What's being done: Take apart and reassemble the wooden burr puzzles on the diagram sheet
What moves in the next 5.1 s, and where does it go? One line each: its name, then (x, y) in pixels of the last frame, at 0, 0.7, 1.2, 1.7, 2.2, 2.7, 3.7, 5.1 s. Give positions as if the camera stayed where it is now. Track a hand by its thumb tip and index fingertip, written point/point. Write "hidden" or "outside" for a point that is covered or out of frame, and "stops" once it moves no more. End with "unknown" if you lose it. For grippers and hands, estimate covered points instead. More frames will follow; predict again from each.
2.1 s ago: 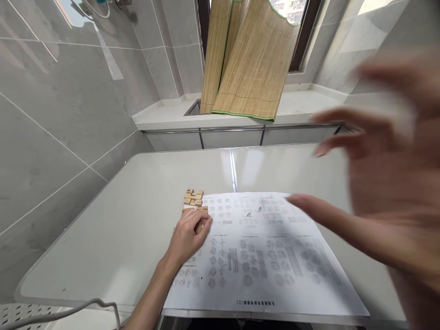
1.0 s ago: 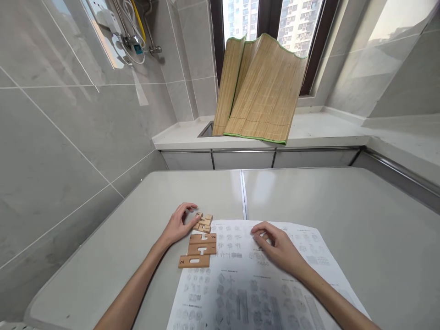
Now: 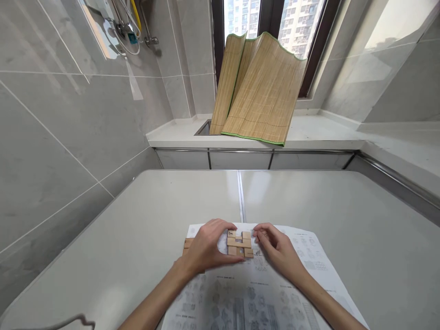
light wooden block burr puzzle: (239, 244) (238, 253) (235, 257) (235, 251) (242, 253) (243, 245) (253, 251) (244, 254)
left hand: (244, 262)/(237, 232) (249, 283)/(238, 241) (232, 279)/(234, 244) (224, 265)/(221, 248) (235, 247)/(232, 240) (245, 259)/(237, 235) (240, 244)/(250, 249) (257, 282)/(251, 244)
right hand: (257, 230)/(253, 233) (255, 243)/(252, 246) (252, 263)/(246, 256) (251, 256)/(250, 253) (253, 262)/(253, 256) (253, 250)/(253, 244) (264, 236)/(255, 231) (251, 248)/(251, 244)

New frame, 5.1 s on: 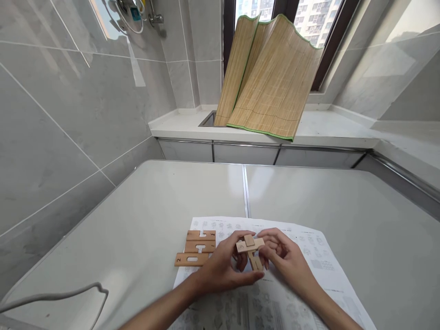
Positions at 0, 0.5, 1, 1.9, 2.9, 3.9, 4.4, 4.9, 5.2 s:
light wooden block burr puzzle: (251, 249) (236, 230) (238, 230) (248, 243) (264, 233) (296, 225) stops
flat brown notched piece marked 1: (201, 235) (201, 235) (201, 235) (201, 235) (201, 235) (205, 239) (217, 243) (221, 244) (224, 246)
flat brown slotted piece marked 2: (192, 259) (192, 259) (192, 259) (192, 259) (192, 259) (192, 259) (188, 278) (189, 281) (199, 281)
flat brown notched piece: (200, 247) (200, 247) (200, 247) (200, 247) (200, 247) (200, 247) (208, 259) (207, 262) (205, 266)
left hand: (264, 278)/(257, 239) (244, 236)/(242, 223) (247, 241)/(242, 220) (262, 266)/(253, 230) (244, 247)/(240, 214) (212, 225)/(202, 232) (219, 225)/(214, 236) (222, 228)/(218, 237) (225, 231)/(221, 240)
right hand: (258, 243)/(256, 239) (257, 248)/(250, 233) (259, 241)/(255, 238) (260, 247)/(249, 232) (275, 225)/(268, 228) (301, 213)/(300, 218) (261, 256)/(250, 245) outside/(201, 290) (226, 318)/(211, 285)

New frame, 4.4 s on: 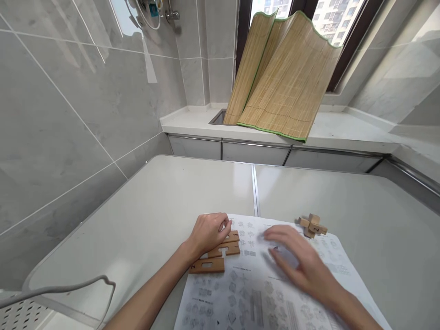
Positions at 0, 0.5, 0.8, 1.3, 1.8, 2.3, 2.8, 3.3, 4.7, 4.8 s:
flat brown notched piece marked 1: (230, 236) (234, 238) (237, 240) (232, 238) (231, 239) (234, 226) (241, 217) (255, 231) (259, 227) (259, 227)
flat brown slotted piece marked 2: (207, 265) (207, 268) (218, 269) (229, 265) (236, 264) (240, 271) (273, 230) (271, 223) (255, 229) (255, 229)
flat brown notched piece: (225, 249) (225, 252) (223, 255) (228, 251) (237, 250) (243, 248) (251, 247) stops
left hand: (228, 221)/(223, 231) (231, 223)/(226, 232) (235, 226)/(230, 235) (229, 221)/(222, 233) (235, 248)/(222, 236) (233, 229)/(222, 234) (237, 218)/(235, 230) (251, 236)/(249, 246) (255, 237)/(252, 250) (256, 237)/(252, 250)
right hand: (272, 252)/(262, 241) outside/(212, 280) (235, 309)/(221, 276) (248, 283)/(232, 266) (252, 271)/(242, 264) (253, 278)/(249, 270) (279, 240)/(273, 239) (277, 240)/(269, 224) (269, 251)/(260, 229) (268, 251)/(257, 230)

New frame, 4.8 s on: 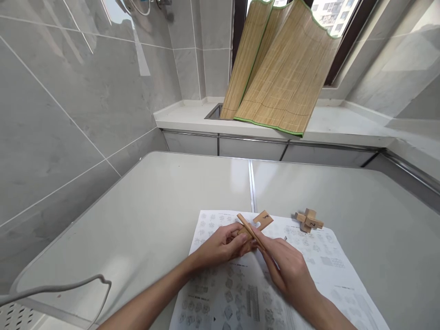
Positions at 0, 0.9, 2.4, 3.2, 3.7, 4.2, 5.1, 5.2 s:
flat brown notched piece marked 1: (256, 226) (255, 227) (240, 209) (239, 230) (244, 236) stops
flat brown slotted piece marked 2: (251, 230) (250, 234) (236, 214) (254, 221) stops
flat brown notched piece: (247, 247) hidden (247, 243) (259, 231) (251, 233) stops
left hand: (252, 234)/(249, 248) (252, 236)/(247, 247) (235, 216)/(236, 226) (238, 233)/(236, 241) (251, 243)/(237, 242) (248, 239)/(235, 243) (240, 234)/(235, 243) (240, 234)/(236, 242)
right hand: (264, 248)/(254, 228) (263, 253)/(252, 234) (257, 247)/(258, 255) (272, 239)/(261, 215) (264, 243)/(255, 220) (264, 241)/(253, 241) (261, 240)/(259, 259) (261, 240)/(260, 260)

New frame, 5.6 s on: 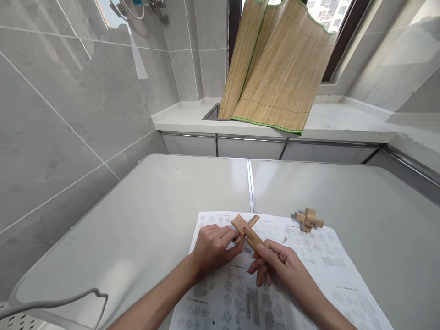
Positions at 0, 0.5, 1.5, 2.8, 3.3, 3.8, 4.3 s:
flat brown notched piece marked 1: hidden hidden hidden (284, 213) (279, 205) stops
flat brown slotted piece marked 2: (250, 225) (249, 228) (248, 233) (283, 214) (279, 205) stops
flat brown notched piece: (248, 234) (247, 232) (248, 232) (284, 214) (279, 205) stops
left hand: (238, 234)/(232, 245) (240, 239)/(236, 246) (240, 244)/(234, 255) (241, 240)/(231, 253) (242, 242)/(231, 253) (243, 243)/(232, 255) (227, 218)/(221, 233)
right hand: (257, 243)/(254, 259) (257, 239)/(255, 257) (261, 236)/(261, 256) (291, 220)/(288, 225) (284, 220)/(281, 228) (272, 224)/(274, 239) (261, 227)/(264, 244)

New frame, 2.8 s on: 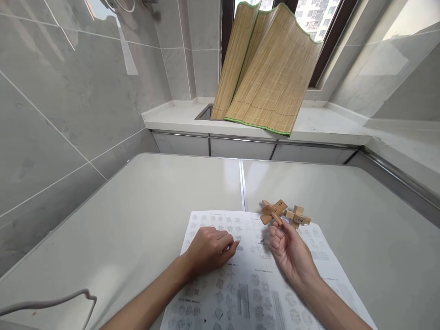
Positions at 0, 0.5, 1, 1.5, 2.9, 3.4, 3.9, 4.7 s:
flat brown notched piece marked 1: (274, 212) (269, 203) stops
flat brown slotted piece marked 2: (273, 213) (269, 203) stops
flat brown notched piece: (274, 213) (269, 203) stops
left hand: (233, 240)/(223, 253) (234, 242)/(223, 253) (235, 243)/(224, 255) (220, 218)/(214, 234) (195, 192)/(193, 210) stops
right hand: (280, 219)/(278, 224) (273, 219)/(271, 226) (262, 223)/(265, 237) (252, 226)/(255, 243) (248, 225)/(249, 239) (247, 225)/(248, 239) (249, 223)/(249, 239) (299, 208)/(298, 226)

